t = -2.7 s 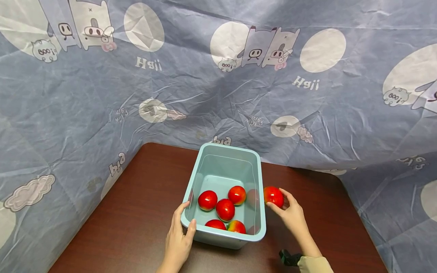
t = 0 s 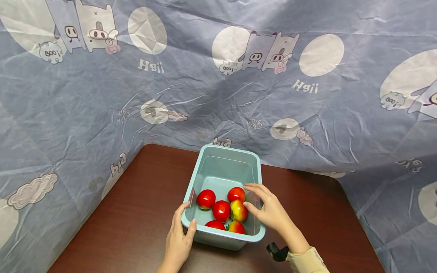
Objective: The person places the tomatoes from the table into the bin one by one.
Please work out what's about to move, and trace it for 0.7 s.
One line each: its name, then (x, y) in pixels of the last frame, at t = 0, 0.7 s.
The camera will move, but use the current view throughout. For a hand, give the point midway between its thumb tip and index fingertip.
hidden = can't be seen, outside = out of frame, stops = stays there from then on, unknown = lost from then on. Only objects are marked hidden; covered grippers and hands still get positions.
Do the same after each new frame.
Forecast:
right hand: (249, 196) (262, 200)

